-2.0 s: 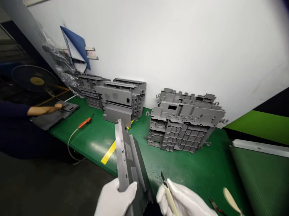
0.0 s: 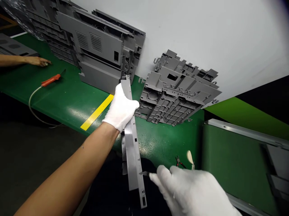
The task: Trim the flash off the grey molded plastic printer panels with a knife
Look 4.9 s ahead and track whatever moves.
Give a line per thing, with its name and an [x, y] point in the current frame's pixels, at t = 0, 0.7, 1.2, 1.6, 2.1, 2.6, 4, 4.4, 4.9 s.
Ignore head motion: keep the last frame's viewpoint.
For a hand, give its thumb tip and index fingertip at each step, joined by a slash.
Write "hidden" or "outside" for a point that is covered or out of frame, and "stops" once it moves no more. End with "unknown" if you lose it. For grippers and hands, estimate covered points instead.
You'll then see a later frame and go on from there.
grey molded plastic printer panel: [133, 142] [133, 141] [133, 142] [133, 142] [133, 142] [133, 141] [109, 133] [109, 136] [112, 137]
cream utility knife: [151, 176] [153, 171] [153, 173] [153, 170] [153, 172] [153, 178] [115, 90] [115, 91] [117, 93]
left hand: [137, 106]/[131, 87] [137, 107]/[131, 88] [137, 107]/[131, 89] [137, 107]/[132, 89] [137, 106]/[133, 88] [136, 106]/[132, 88] [109, 73]/[108, 86] [108, 75]/[107, 88] [110, 77]/[110, 89]
right hand: [157, 179]/[167, 186] [158, 178]/[168, 181] [158, 181]/[169, 184] [160, 179]/[168, 182] [158, 181]/[171, 182] [159, 188]/[172, 191] [112, 87]/[127, 99] [110, 90]/[127, 97] [114, 93]/[130, 99]

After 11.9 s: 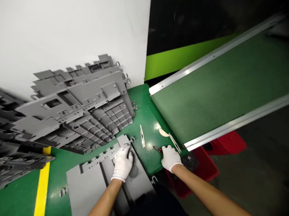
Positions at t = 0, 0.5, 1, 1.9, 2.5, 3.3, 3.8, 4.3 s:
grey molded plastic printer panel: [107, 183] [117, 175] [129, 167] [132, 173] [133, 172] [135, 169] [135, 173] [134, 176]
red and black cutting pliers: [160, 151] [167, 190] [160, 191] [159, 188] [158, 186] [166, 186] [159, 173] [143, 153]
left hand: [130, 153]/[132, 147] [163, 175]/[154, 177] [165, 173]/[156, 174] [163, 174]/[155, 173] [163, 175]/[157, 173] [174, 149]/[170, 142] [145, 139]/[137, 141] [148, 142]/[143, 144]
right hand: [166, 159]/[165, 152] [177, 204]/[171, 196] [166, 197]/[165, 194] [166, 192]/[165, 191] [165, 190]/[165, 189] [168, 189]/[169, 191] [159, 173]/[162, 178] [144, 152]/[145, 160]

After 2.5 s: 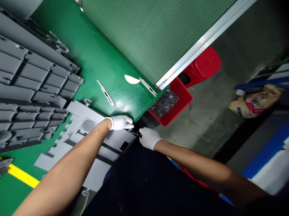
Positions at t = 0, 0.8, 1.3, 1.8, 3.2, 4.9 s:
grey molded plastic printer panel: [86, 149] [82, 147] [84, 151] [86, 153] [85, 155] hidden
red and black cutting pliers: [137, 134] [145, 131] [134, 125] [112, 116] [110, 113] [142, 115]
left hand: [135, 128]/[128, 129] [137, 99]/[134, 92] [99, 101]/[94, 107] [107, 104]/[104, 107] [106, 106]/[104, 107] unknown
right hand: [141, 137]/[141, 136] [145, 134]/[147, 135] [131, 128]/[135, 131] [106, 116]/[115, 121] [104, 115]/[114, 119] [141, 119]/[145, 127]

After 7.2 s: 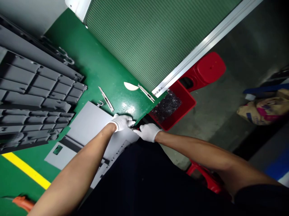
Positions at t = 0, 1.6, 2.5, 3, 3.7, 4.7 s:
grey molded plastic printer panel: [93, 144] [89, 143] [97, 142] [92, 144] [94, 149] [92, 151]
red and black cutting pliers: [137, 128] [136, 128] [111, 113] [109, 114] [108, 113] [125, 116]
left hand: [136, 122]/[128, 126] [134, 119]/[128, 123] [105, 103]/[103, 106] [101, 104]/[100, 107] [102, 105]/[101, 107] [97, 99]/[97, 102]
right hand: [135, 132]/[142, 130] [135, 130]/[142, 131] [104, 112]/[113, 117] [102, 114]/[111, 118] [100, 115]/[112, 118] [120, 117]/[127, 123]

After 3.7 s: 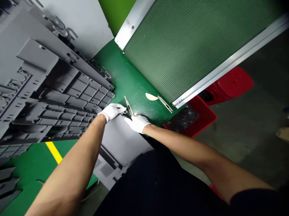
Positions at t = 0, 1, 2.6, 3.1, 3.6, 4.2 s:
grey molded plastic printer panel: [117, 147] [116, 148] hidden hidden outside outside
cream utility knife: [129, 107] [129, 107] [126, 103] [114, 122] [104, 159] outside
red and black cutting pliers: [128, 118] [142, 122] [150, 108] stops
left hand: [128, 109]/[125, 111] [124, 104]/[123, 106] unknown
right hand: [125, 118]/[133, 122] [141, 121]/[145, 128] [126, 108]/[128, 106] [113, 125]/[119, 129] unknown

